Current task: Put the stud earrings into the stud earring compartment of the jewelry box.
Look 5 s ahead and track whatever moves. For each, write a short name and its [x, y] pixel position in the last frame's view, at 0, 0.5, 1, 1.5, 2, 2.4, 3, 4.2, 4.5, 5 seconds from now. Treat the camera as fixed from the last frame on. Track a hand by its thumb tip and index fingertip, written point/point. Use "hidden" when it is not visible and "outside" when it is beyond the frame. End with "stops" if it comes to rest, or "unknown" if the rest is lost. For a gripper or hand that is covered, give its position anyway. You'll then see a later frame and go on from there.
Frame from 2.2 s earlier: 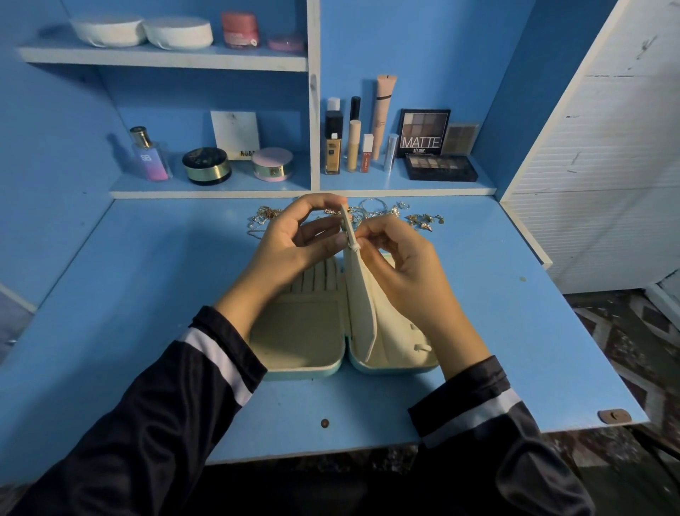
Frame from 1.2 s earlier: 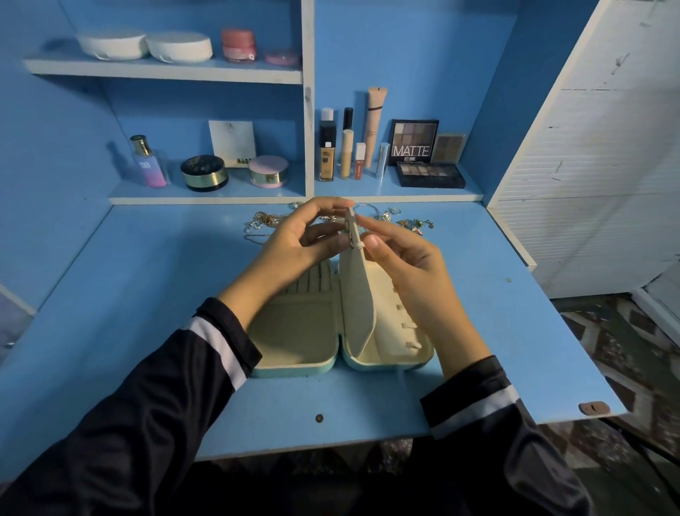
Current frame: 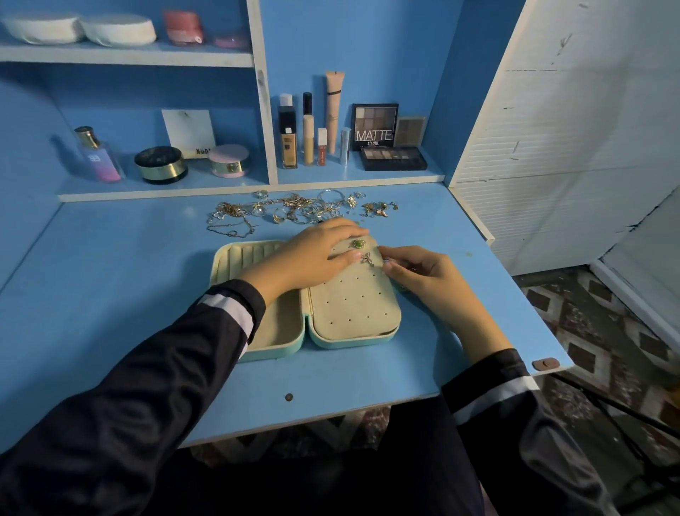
left hand: [358, 250]/[366, 230] [357, 253]/[365, 234] [372, 240]/[375, 227] [355, 205]/[362, 204] [344, 212]/[353, 208] [343, 209]/[352, 206] [360, 213]/[364, 210] [371, 220]/[372, 217] stops
right hand: [385, 265]/[378, 252] [382, 269]/[376, 256] [380, 240]/[379, 232] [386, 216]/[384, 210] [389, 217]/[384, 210] [389, 217]/[382, 212] [383, 220]/[380, 217] [379, 224]/[382, 221] stops

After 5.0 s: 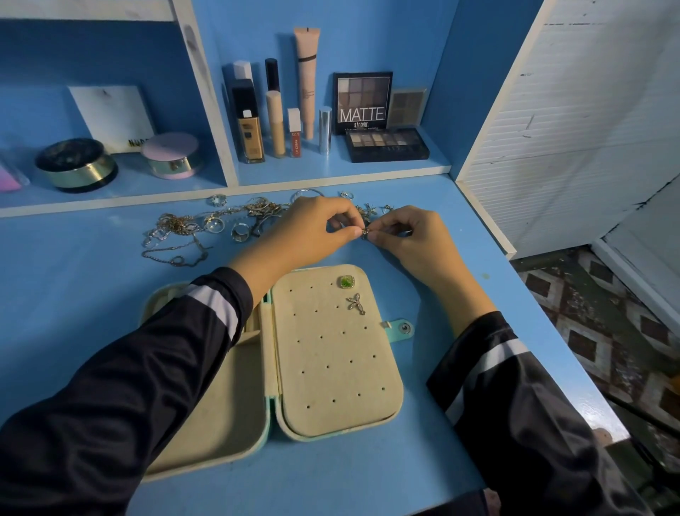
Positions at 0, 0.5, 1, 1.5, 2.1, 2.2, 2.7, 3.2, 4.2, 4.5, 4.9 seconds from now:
winged jeweled stud earring: hidden hidden [334, 203] [326, 196] [322, 193] [320, 192] [321, 190] [318, 189] hidden hidden hidden
left hand: [356, 228]/[360, 228] [345, 220]/[360, 213] [330, 201]/[330, 196] [322, 196]/[317, 196] [316, 194]/[315, 187] [314, 192]/[314, 185] [316, 191]/[319, 182] [313, 191]/[326, 180] [325, 193]/[328, 184] [324, 198]/[328, 190] [326, 246]/[331, 237]
right hand: [369, 232]/[371, 229] [373, 232]/[369, 228] [369, 225]/[364, 221] [359, 223]/[353, 217] [346, 218]/[341, 212] [342, 217]/[337, 212] [337, 221]/[333, 215] [336, 223]/[328, 217] [352, 197]/[352, 195] [363, 209]/[362, 201] [369, 258]/[367, 259]

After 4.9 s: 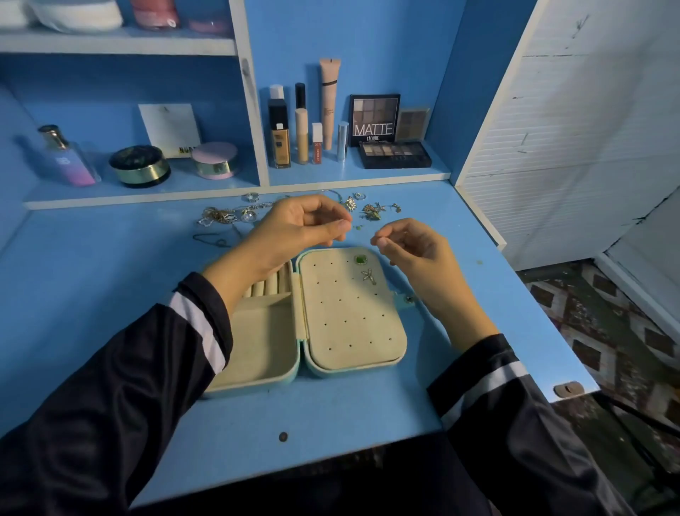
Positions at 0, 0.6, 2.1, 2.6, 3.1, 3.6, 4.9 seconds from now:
left hand: [345, 227]/[349, 219] [361, 276]/[365, 269] [367, 280]/[369, 273] [363, 274]/[366, 264] [356, 274]/[362, 264] [358, 269]/[362, 263] [351, 263]/[358, 254]
right hand: [379, 239]/[378, 239] [398, 285]/[397, 279] [396, 271]/[391, 263] [391, 266]/[387, 257] [388, 264]/[384, 255] [389, 262]/[383, 254] [383, 260]/[378, 251]

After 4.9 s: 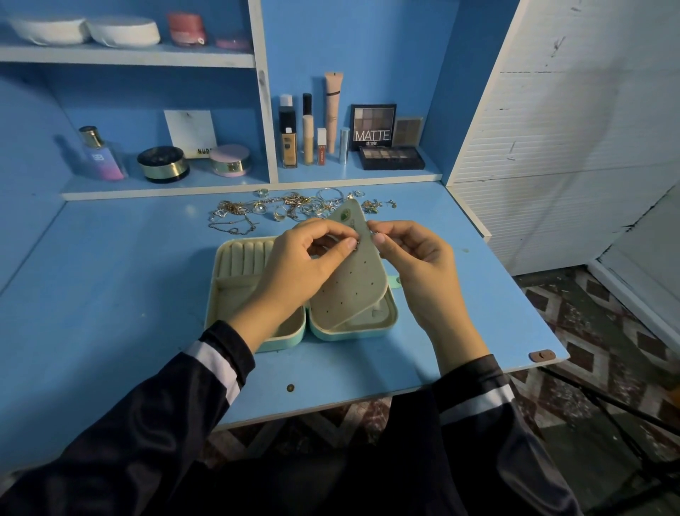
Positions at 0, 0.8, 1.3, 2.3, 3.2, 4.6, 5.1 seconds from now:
cream perforated earring panel of the jewelry box: [348, 273] [338, 269] [317, 272] [311, 272] stops
winged jeweled stud earring: hidden [338, 239] [309, 235] [300, 235] stops
left hand: [350, 242]/[356, 233] [336, 233]/[349, 200] [306, 229]/[315, 201] [297, 231]/[305, 203] [298, 231]/[305, 201] [291, 232]/[298, 205] [291, 233]/[297, 204]
right hand: [377, 238]/[374, 231] [360, 231]/[356, 223] [337, 225]/[334, 218] [315, 237]/[313, 230] [313, 236]/[311, 228] stops

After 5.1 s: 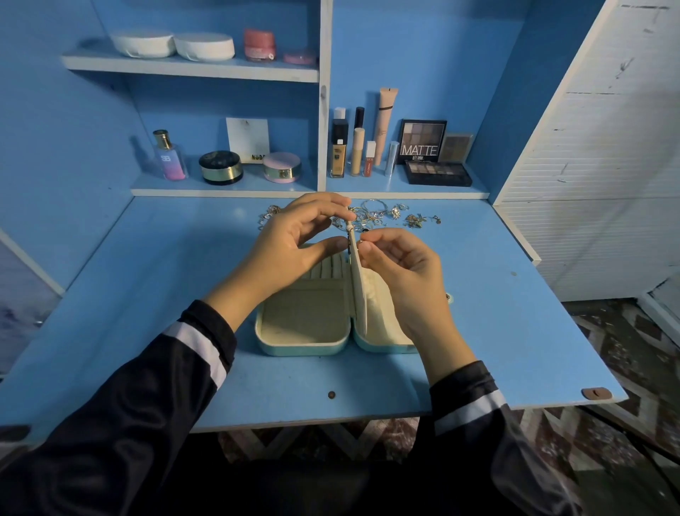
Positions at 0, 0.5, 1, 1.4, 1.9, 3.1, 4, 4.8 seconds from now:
cream perforated earring panel of the jewelry box: [358, 281] [358, 281] [358, 282] [356, 282] [358, 281] [374, 274] [397, 291] [394, 301]
winged jeweled stud earring: [348, 245] [348, 244] [347, 246] [345, 246] hidden [375, 245] [409, 281] [409, 281]
left hand: [344, 243]/[354, 215] [345, 243]/[354, 216] [344, 242]/[351, 217] [342, 243]/[348, 217] [344, 242]/[350, 216] [379, 240]/[388, 213] [403, 269]/[400, 232] [406, 280]/[401, 241]
right hand: [362, 246]/[362, 240] [361, 243]/[358, 241] [362, 244]/[361, 239] [355, 242]/[354, 244] [355, 247]/[353, 243] [394, 240]/[385, 222] [439, 284]/[431, 267] [426, 291]/[426, 275]

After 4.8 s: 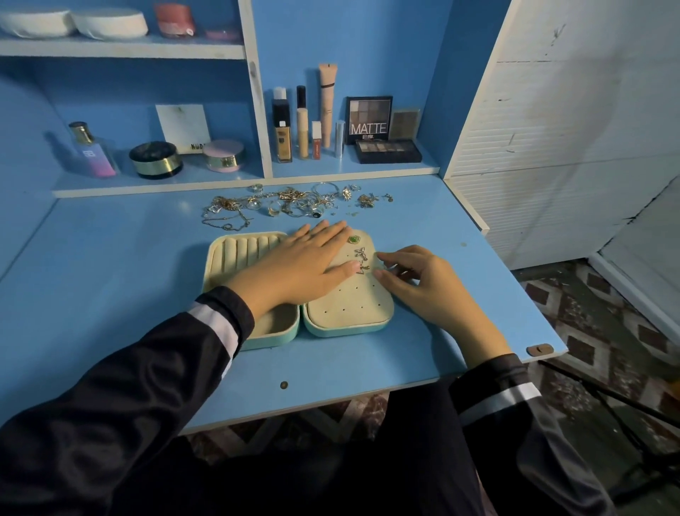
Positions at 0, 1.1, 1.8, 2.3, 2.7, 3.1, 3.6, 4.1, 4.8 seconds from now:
green gem stud earring: hidden hidden hidden hidden [359, 177] [340, 180] [330, 179] [325, 177] [330, 175]
left hand: [356, 261]/[350, 222] [355, 193]/[362, 191] [365, 204]/[368, 201] [369, 202]/[368, 200] [357, 181]/[354, 172] [337, 183]/[346, 171] [327, 181]/[331, 173] [323, 181]/[327, 174] [330, 178]/[335, 172]
right hand: [377, 270]/[376, 254] [376, 207]/[375, 203] [382, 213]/[388, 206] [383, 214]/[390, 202] [384, 214]/[389, 201] [375, 216]/[376, 207] [346, 207]/[343, 201] [342, 210]/[340, 205] [350, 202]/[347, 200]

